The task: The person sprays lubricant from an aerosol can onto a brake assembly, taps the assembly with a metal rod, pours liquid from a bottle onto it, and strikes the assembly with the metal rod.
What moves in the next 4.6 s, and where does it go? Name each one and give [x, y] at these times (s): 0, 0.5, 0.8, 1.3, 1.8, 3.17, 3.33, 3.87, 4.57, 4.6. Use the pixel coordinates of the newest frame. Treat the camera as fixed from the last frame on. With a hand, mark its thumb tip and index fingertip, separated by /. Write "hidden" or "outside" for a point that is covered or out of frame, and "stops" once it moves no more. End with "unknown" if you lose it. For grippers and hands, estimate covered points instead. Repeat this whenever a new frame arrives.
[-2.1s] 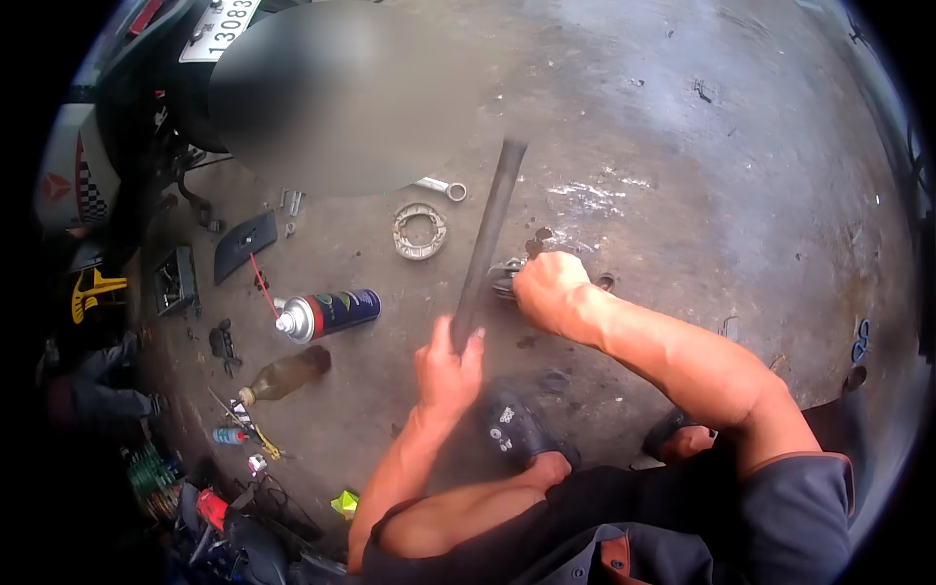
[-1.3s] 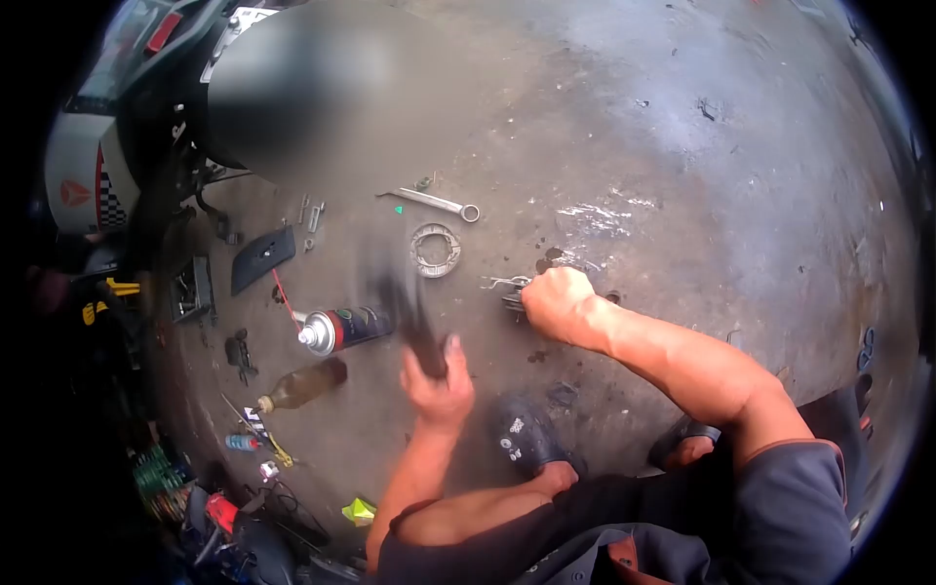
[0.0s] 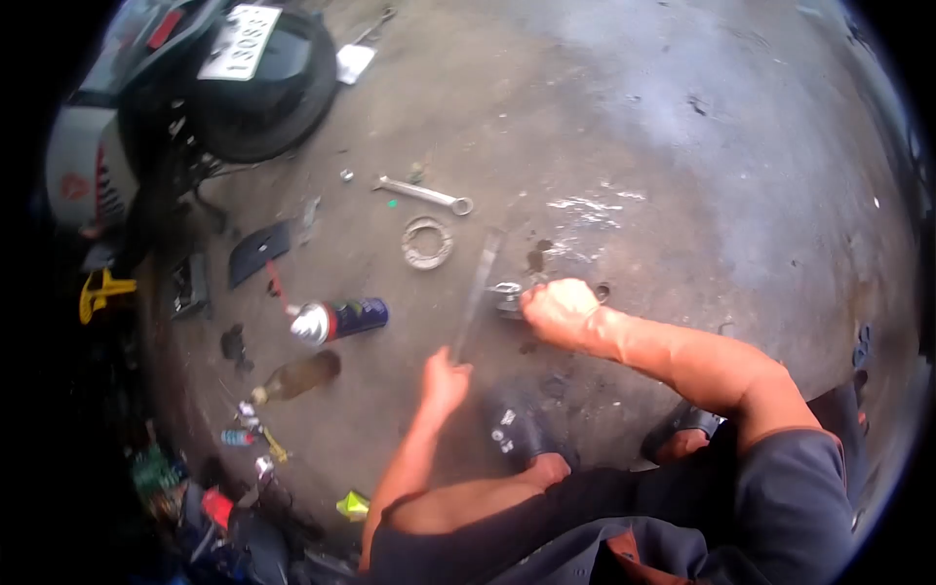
long metal rod: [477, 297] [404, 273] [486, 311] [424, 288] [260, 336] [470, 301] [343, 263] [268, 424] [308, 300] [250, 320]
round drum brake assembly with lever: [519, 303] [526, 304] [536, 299] [544, 319] [518, 294] [522, 294] [531, 295] [542, 304] stops
left hand: [466, 353]/[455, 346] [436, 340]/[428, 335] [467, 371]/[456, 363] [450, 357]/[439, 346] [381, 323]/[376, 333] [456, 348]/[441, 338] [398, 327]/[386, 323] [414, 346]/[401, 340] [367, 330]/[357, 326] [326, 324]/[320, 326]
right hand: [539, 311]/[541, 307] [544, 321]/[544, 309] [560, 313]/[555, 304] [571, 329]/[558, 306] [547, 299]/[542, 288] [552, 311]/[537, 281] [556, 323]/[542, 292] [568, 322]/[551, 288] stops

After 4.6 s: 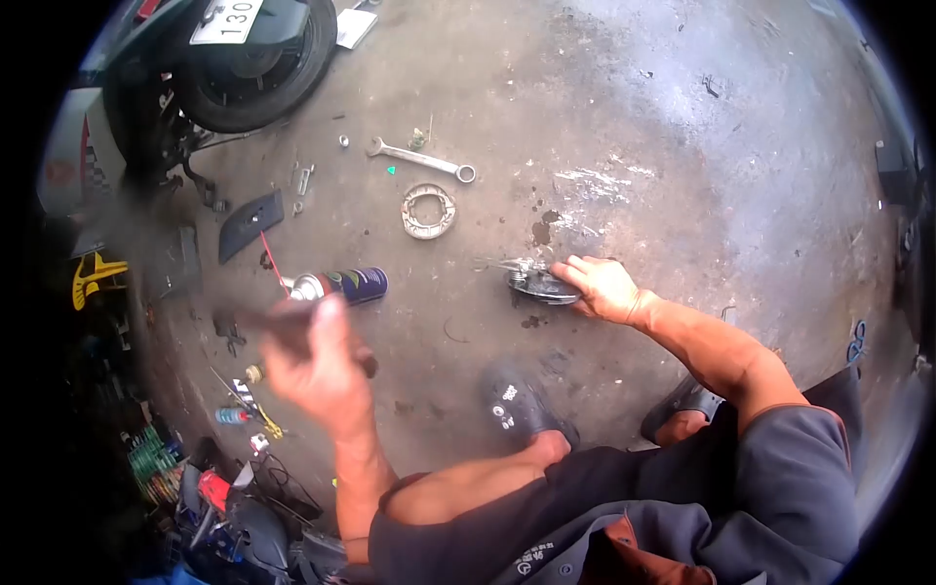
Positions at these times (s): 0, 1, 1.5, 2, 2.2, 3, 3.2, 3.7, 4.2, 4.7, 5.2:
long metal rod: [241, 304] [492, 266] [420, 283] [338, 303] [493, 270] [400, 200] [398, 197] [441, 203] [218, 333] [460, 241] [427, 232]
round drum brake assembly with lever: [546, 284] [552, 280] [562, 273] [569, 285] [570, 280] [518, 274] [526, 269] [518, 217] [510, 215] [519, 224] [514, 227]
left hand: [326, 304]/[319, 307] [426, 327]/[411, 325] [469, 324]/[454, 319] [393, 303]/[385, 305] [479, 342]/[468, 328] [470, 275]/[462, 266] [478, 271]/[466, 261] [469, 276]/[458, 269] [394, 268]/[373, 260] [442, 306]/[430, 303] [437, 291]/[421, 281]
right hand: [577, 297]/[556, 265] [578, 305]/[564, 267] [583, 297]/[580, 271] [587, 307]/[581, 276] [582, 303]/[583, 279] [556, 303]/[558, 245] [545, 290]/[544, 248] [531, 231]/[536, 212] [532, 222]/[527, 210] [538, 234]/[527, 219] [532, 226]/[545, 212]

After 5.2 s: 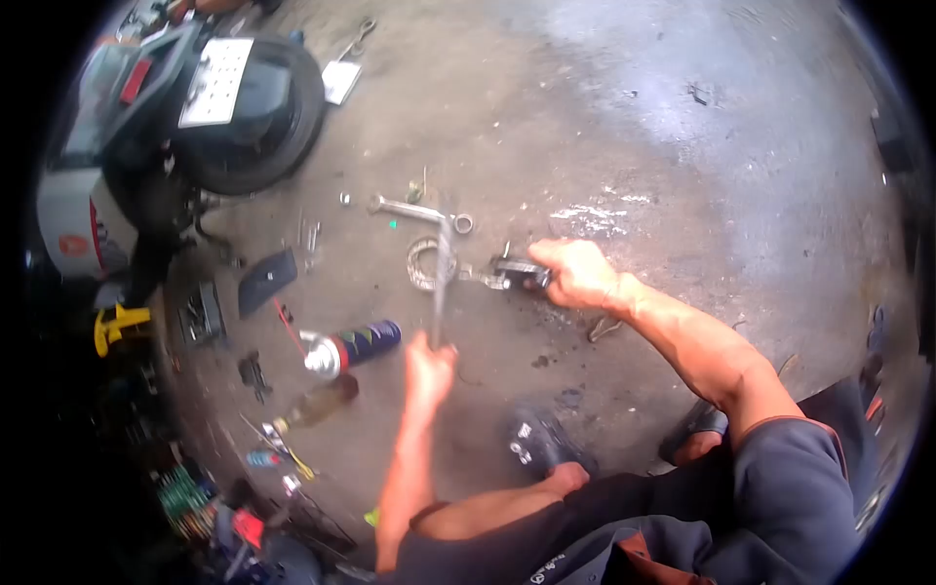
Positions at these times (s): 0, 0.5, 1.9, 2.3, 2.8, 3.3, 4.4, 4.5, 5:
long metal rod: [442, 278] [377, 266] [347, 365] [333, 373] [478, 284] [450, 271] [489, 354] stops
round drum brake assembly with lever: [524, 272] [549, 261] [556, 263] [556, 262] [558, 267] [566, 257] [544, 323] [546, 344] [576, 342]
left hand: [454, 334]/[439, 324] [418, 315]/[408, 316] [442, 338]/[426, 329] [427, 326]/[419, 322] [467, 343]/[450, 335] [455, 328]/[439, 322] [466, 357]/[449, 332] [474, 347]/[467, 328] [522, 351]/[510, 337]
right hand: [541, 270]/[553, 254] [559, 275]/[571, 261] [562, 278]/[578, 265] [568, 276]/[582, 263] [569, 276]/[579, 261] [573, 274]/[585, 252] [558, 303]/[547, 317] [563, 325]/[554, 337] [593, 303]/[600, 310]

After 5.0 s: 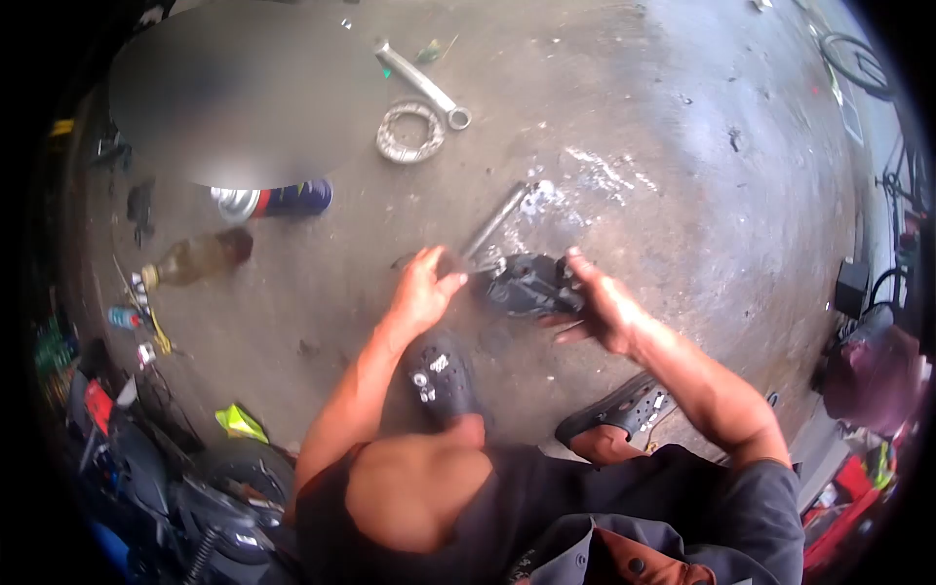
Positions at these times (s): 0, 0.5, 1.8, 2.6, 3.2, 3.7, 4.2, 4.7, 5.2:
long metal rod: [480, 241] [480, 241] [432, 147] [534, 103] hidden [474, 159] [537, 142] [540, 54] hidden
round drum brake assembly with lever: [529, 287] [546, 250] [551, 163] [537, 159] [546, 170] [548, 174] [551, 169] [564, 185] [567, 184]
left hand: [459, 276]/[449, 255] [505, 212]/[494, 199] [399, 279]/[391, 277] [442, 196]/[417, 196] [427, 157]/[400, 159] [424, 203]/[398, 184] [446, 227]/[425, 210] [440, 190]/[406, 169] [406, 146]/[388, 143]
right hand: [577, 253]/[566, 263] [563, 275]/[567, 251] [566, 183]/[569, 167] [565, 173]/[574, 176] [572, 192]/[579, 180] [568, 191]/[576, 180] [580, 196]/[588, 182] [584, 197]/[594, 187] [587, 202]/[597, 192]

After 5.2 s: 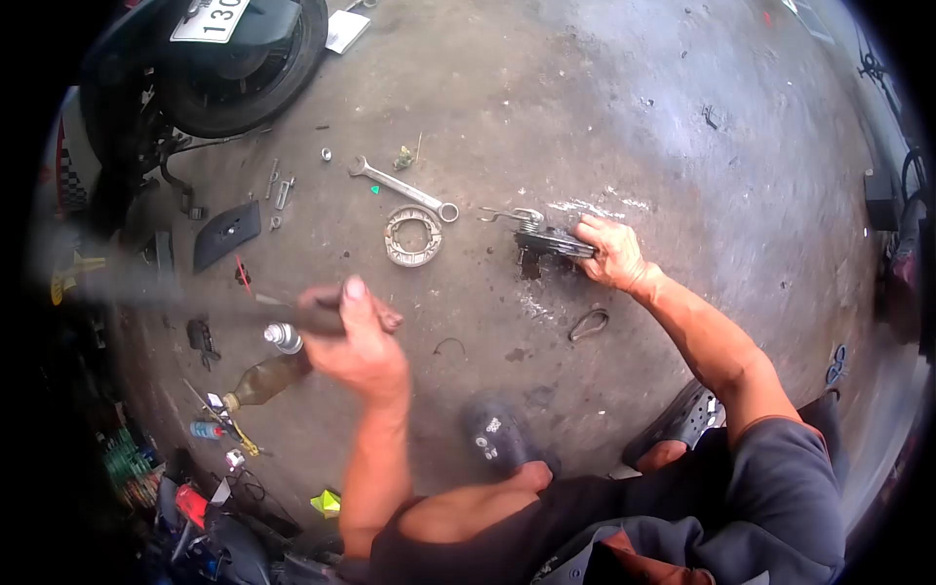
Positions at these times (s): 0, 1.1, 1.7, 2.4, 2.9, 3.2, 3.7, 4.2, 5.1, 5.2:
long metal rod: [205, 297] [479, 270] [520, 311] stops
round drum brake assembly with lever: [553, 243] [564, 243] [554, 213] [541, 228] stops
aerosol can with red straw: [307, 332] [307, 332] [327, 325] [435, 361] [472, 349] [481, 341] stops
left hand: [390, 283]/[379, 281] [463, 349]/[445, 335] [305, 312]/[242, 332] [417, 338]/[372, 280] [483, 328]/[469, 266] [492, 315]/[480, 256] [493, 312]/[482, 253] unknown
right hand: [577, 252]/[582, 241] [576, 249]/[589, 240] [563, 230]/[578, 223] [551, 252]/[572, 233] stops

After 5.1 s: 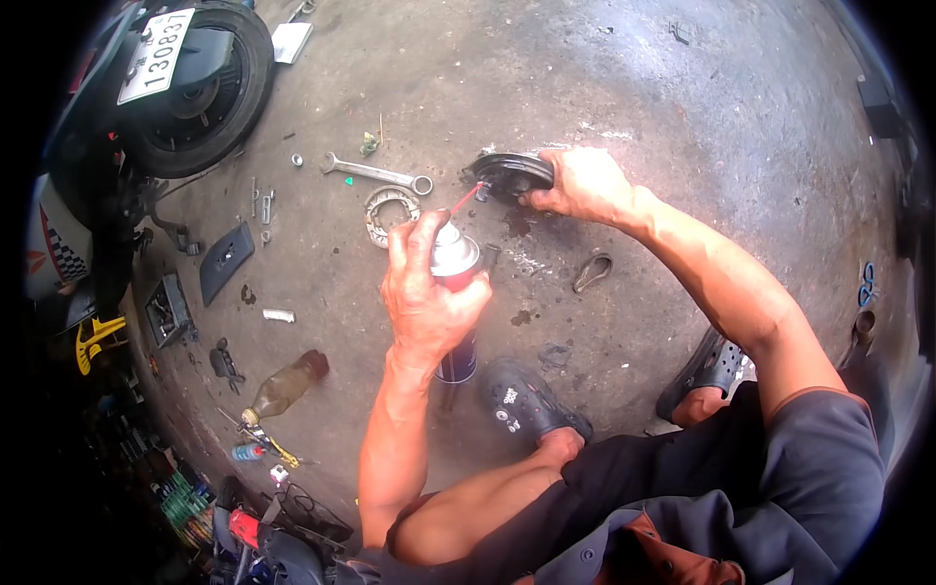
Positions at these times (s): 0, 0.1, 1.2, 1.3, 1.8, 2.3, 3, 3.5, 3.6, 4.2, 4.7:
long metal rod: [488, 263] [488, 263] [488, 263] [488, 263] [488, 263] [488, 263] [488, 263] [488, 263] [450, 342] [438, 340] [273, 288]
round drum brake assembly with lever: [513, 174] [514, 174] [528, 173] [534, 176] [532, 177] [532, 177] [532, 177] [533, 177] [535, 177] [530, 179] [546, 213]
aerosol can with red straw: [455, 304] [455, 304] [441, 293] [426, 298] [306, 331] [320, 343] stops
left hand: [471, 272]/[439, 212] [471, 272]/[440, 212] [452, 261]/[409, 201] [432, 269]/[379, 216] [296, 325]/[247, 351] [297, 374]/[236, 400] [398, 102]/[386, 65] [459, 373]/[438, 349] [464, 388]/[442, 366] [462, 389]/[453, 387] [382, 331]/[386, 336]
right hand: [534, 201]/[546, 175] [534, 201]/[546, 176] [534, 182]/[554, 165] [543, 180]/[571, 152] [589, 94]/[598, 70] [719, 78]/[712, 78] [633, 25]/[614, 1] [562, 172]/[583, 162] [554, 170]/[573, 164] [545, 185]/[550, 191] [577, 219]/[575, 204]

